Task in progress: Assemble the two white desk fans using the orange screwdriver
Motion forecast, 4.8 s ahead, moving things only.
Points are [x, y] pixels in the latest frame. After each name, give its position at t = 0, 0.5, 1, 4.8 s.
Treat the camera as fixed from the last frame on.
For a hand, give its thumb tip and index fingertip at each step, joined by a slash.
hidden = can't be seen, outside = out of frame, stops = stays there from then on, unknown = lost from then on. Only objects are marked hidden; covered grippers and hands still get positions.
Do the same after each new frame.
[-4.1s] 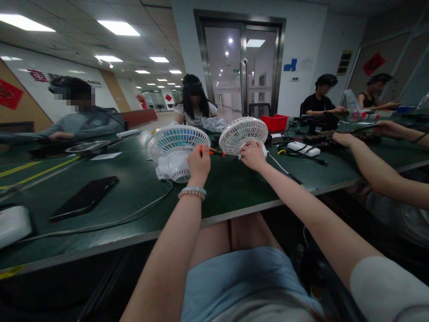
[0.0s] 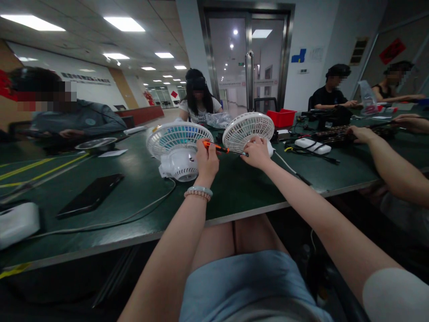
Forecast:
orange screwdriver: [216, 147] [217, 148] hidden [212, 170]
left hand: [212, 143]/[211, 142] [215, 144]/[211, 139] [232, 164]/[233, 162] [253, 165]/[253, 156]
right hand: [242, 155]/[245, 155] [243, 154]/[244, 154] [244, 152]/[245, 154] [258, 139]/[271, 135]

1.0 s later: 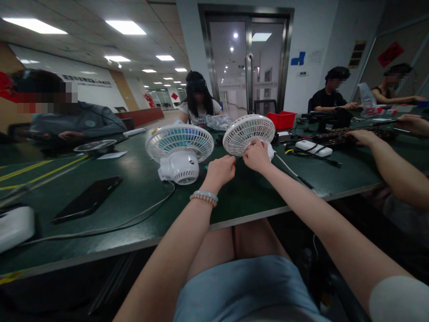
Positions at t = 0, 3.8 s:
left hand: [233, 166]/[233, 164] [254, 166]/[254, 158]
right hand: [245, 154]/[246, 155] [259, 140]/[273, 137]

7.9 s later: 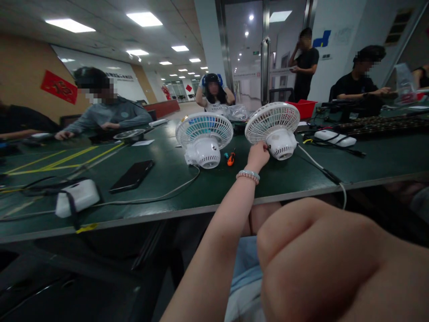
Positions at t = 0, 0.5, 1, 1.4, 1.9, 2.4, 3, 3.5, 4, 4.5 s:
orange screwdriver: [231, 159] [229, 159] [227, 159] [243, 154] [262, 147] stops
small teal knob: [227, 156] [227, 156] [227, 156] [227, 156] hidden hidden hidden hidden hidden [237, 142]
left hand: [264, 151]/[268, 148] [234, 140]/[235, 135] [215, 149]/[184, 144] [217, 150]/[186, 143] [219, 149]/[188, 143] [221, 149]/[191, 143] [234, 148]/[232, 133] [236, 147]/[238, 143] [238, 146]/[240, 147] [237, 144]/[238, 140]
right hand: outside [232, 129]/[230, 129] [221, 168]/[223, 155] [232, 162]/[229, 152] [221, 161]/[218, 158] [230, 159]/[227, 159] [233, 157]/[231, 159] [239, 150]/[237, 150] [239, 153]/[235, 152] [238, 149]/[237, 142]

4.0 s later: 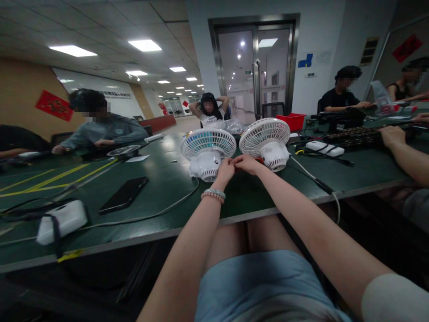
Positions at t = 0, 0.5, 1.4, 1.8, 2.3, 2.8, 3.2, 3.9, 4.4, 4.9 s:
small teal knob: hidden [233, 157] [220, 155] [219, 161] stops
left hand: [235, 160]/[237, 160] [233, 158]/[234, 155] [222, 160]/[222, 149] [221, 163]/[222, 158] stops
right hand: [235, 167]/[232, 166] [235, 163]/[233, 156] [238, 160]/[239, 158] [235, 160]/[239, 160] [234, 163]/[235, 162] [227, 159]/[223, 159] [223, 159]/[220, 158] [223, 160]/[218, 161] [223, 159]/[220, 159] [224, 160]/[222, 160]

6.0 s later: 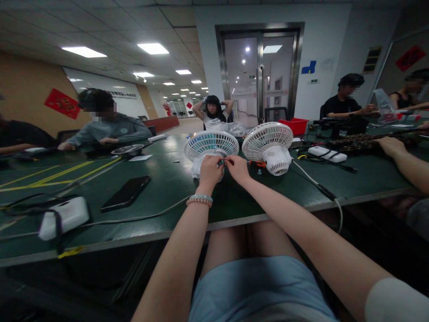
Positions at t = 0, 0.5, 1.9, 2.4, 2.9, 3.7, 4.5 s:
orange screwdriver: [259, 165] [259, 165] hidden hidden [245, 152] [253, 150] [250, 152]
right hand: [226, 160]/[224, 162] [229, 166]/[224, 164] [246, 169]/[249, 161] [246, 167]/[244, 166] [248, 145]/[246, 144] [262, 141]/[259, 144] [256, 144]/[254, 147]

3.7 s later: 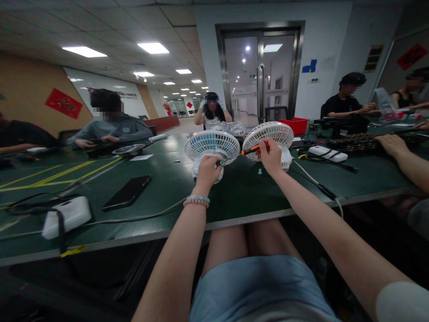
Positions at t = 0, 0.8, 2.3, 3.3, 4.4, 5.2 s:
right hand: [262, 141]/[260, 144] [257, 144]/[254, 146] [256, 146]/[254, 147] [252, 149]/[253, 146] [257, 146]/[251, 142] [257, 144]/[253, 145]

